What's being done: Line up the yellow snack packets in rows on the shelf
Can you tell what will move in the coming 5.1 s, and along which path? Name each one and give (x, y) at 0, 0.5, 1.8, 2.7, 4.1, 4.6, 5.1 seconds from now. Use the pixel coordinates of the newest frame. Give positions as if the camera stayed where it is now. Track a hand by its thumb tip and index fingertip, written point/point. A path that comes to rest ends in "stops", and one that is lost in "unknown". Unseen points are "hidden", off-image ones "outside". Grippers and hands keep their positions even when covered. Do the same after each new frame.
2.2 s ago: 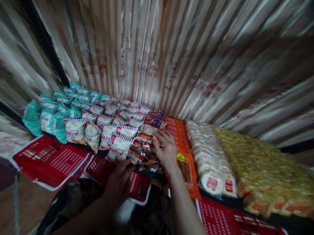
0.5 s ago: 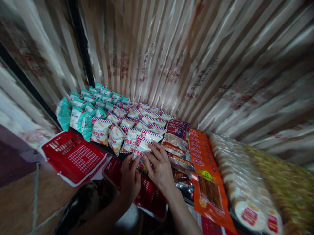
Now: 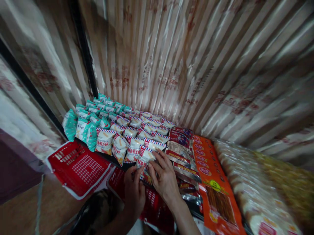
left hand: (137, 182)/(141, 169) (124, 192)/(132, 186) (62, 170)/(70, 156) (88, 140)/(90, 131) (85, 140)/(88, 129) (71, 137)/(68, 127) (79, 135)/(73, 125)
right hand: (150, 166)/(147, 163) (134, 188)/(132, 180) (49, 207)/(62, 187) (92, 150)/(92, 139) (94, 146)/(92, 135) stops

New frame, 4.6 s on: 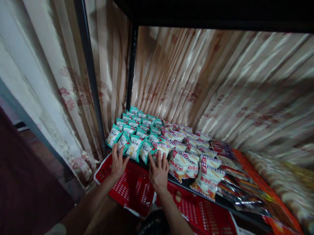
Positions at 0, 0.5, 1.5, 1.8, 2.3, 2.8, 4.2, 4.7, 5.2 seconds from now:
left hand: (128, 157)/(124, 147) (133, 154)/(127, 144) (133, 153)/(125, 143) (132, 154)/(124, 143) (132, 156)/(126, 144) (135, 172)/(140, 163) (171, 188)/(183, 181) (172, 186)/(182, 180) unknown
right hand: (152, 165)/(149, 154) (150, 165)/(149, 154) (150, 164)/(149, 153) (151, 166)/(150, 154) (152, 175)/(151, 162) (160, 183)/(159, 167) (206, 200)/(211, 185) (209, 201)/(211, 185) unknown

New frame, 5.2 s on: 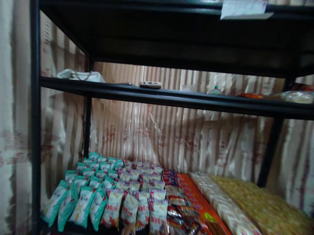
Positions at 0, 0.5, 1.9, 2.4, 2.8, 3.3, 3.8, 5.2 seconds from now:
smartphone in a white case: (150, 85) (150, 85) (152, 86) (159, 87) (181, 120) (149, 234) outside outside

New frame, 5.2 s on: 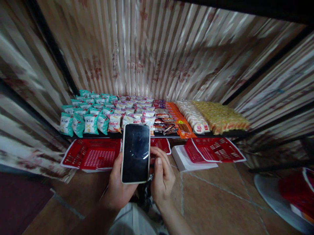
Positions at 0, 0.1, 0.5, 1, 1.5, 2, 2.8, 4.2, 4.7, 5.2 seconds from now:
smartphone in a white case: (136, 153) (133, 154) (130, 159) (131, 159) (131, 160) (131, 160) (131, 160) (129, 157) (128, 155) (126, 153)
left hand: (126, 152)/(137, 149) (124, 153)/(136, 149) (119, 155)/(133, 152) (122, 157)/(132, 152) (122, 157)/(133, 153) (122, 157)/(134, 154) (121, 156)/(133, 152) (119, 156)/(132, 149) (116, 152)/(131, 145) (115, 151)/(129, 143)
right hand: (159, 159)/(150, 152) (158, 160)/(147, 152) (165, 155)/(162, 151) (166, 155)/(163, 158) (167, 159)/(158, 163) (159, 158)/(160, 164) (163, 178)/(141, 164) (171, 159)/(176, 137) (171, 164)/(165, 142) (168, 167)/(155, 148)

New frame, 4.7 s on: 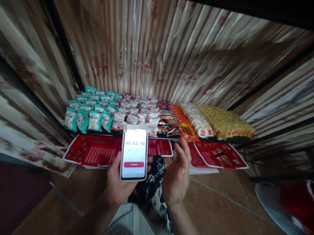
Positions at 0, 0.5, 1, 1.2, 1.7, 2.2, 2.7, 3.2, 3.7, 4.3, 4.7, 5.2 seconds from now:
smartphone in a white case: (134, 155) (133, 153) (132, 153) (132, 153) (132, 153) (132, 153) (133, 153) (132, 153) (130, 153) stops
left hand: (123, 151)/(138, 144) (122, 150)/(135, 143) (122, 151)/(134, 142) (122, 152)/(133, 143) (121, 152)/(131, 144) (121, 152)/(131, 144) (122, 152)/(132, 144) (121, 151)/(132, 143) (120, 151)/(130, 143) stops
right hand: (181, 168)/(175, 145) (178, 170)/(164, 149) (171, 170)/(155, 152) (169, 171)/(152, 152) (165, 172)/(148, 155) (164, 172)/(147, 156) (164, 171)/(146, 156) (165, 172)/(146, 156) (164, 173)/(146, 157) (166, 174)/(146, 157) stops

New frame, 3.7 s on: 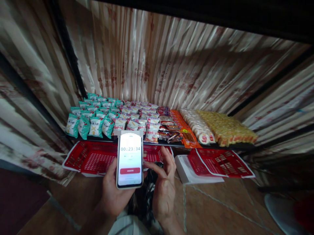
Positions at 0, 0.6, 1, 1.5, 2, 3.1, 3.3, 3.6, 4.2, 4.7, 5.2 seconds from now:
smartphone in a white case: (130, 160) (129, 160) (128, 159) (128, 159) (127, 159) (125, 161) (124, 158) (123, 154) (124, 152) (118, 154) (117, 153)
left hand: (119, 158)/(130, 150) (120, 159)/(128, 151) (119, 159)/(128, 149) (118, 158)/(129, 149) (117, 158)/(128, 150) (117, 160)/(126, 153) (117, 157)/(124, 150) (117, 153)/(124, 147) (117, 151)/(127, 147) (114, 155)/(121, 150) (112, 154)/(118, 148)
right hand: (163, 181)/(146, 164) (165, 182)/(145, 165) (164, 182)/(145, 165) (165, 184)/(145, 166) (163, 182)/(145, 166) (149, 179)/(136, 164) (143, 170)/(138, 151) (139, 161)/(135, 144) (137, 156)/(134, 140) (127, 158)/(123, 149) (127, 154)/(125, 147)

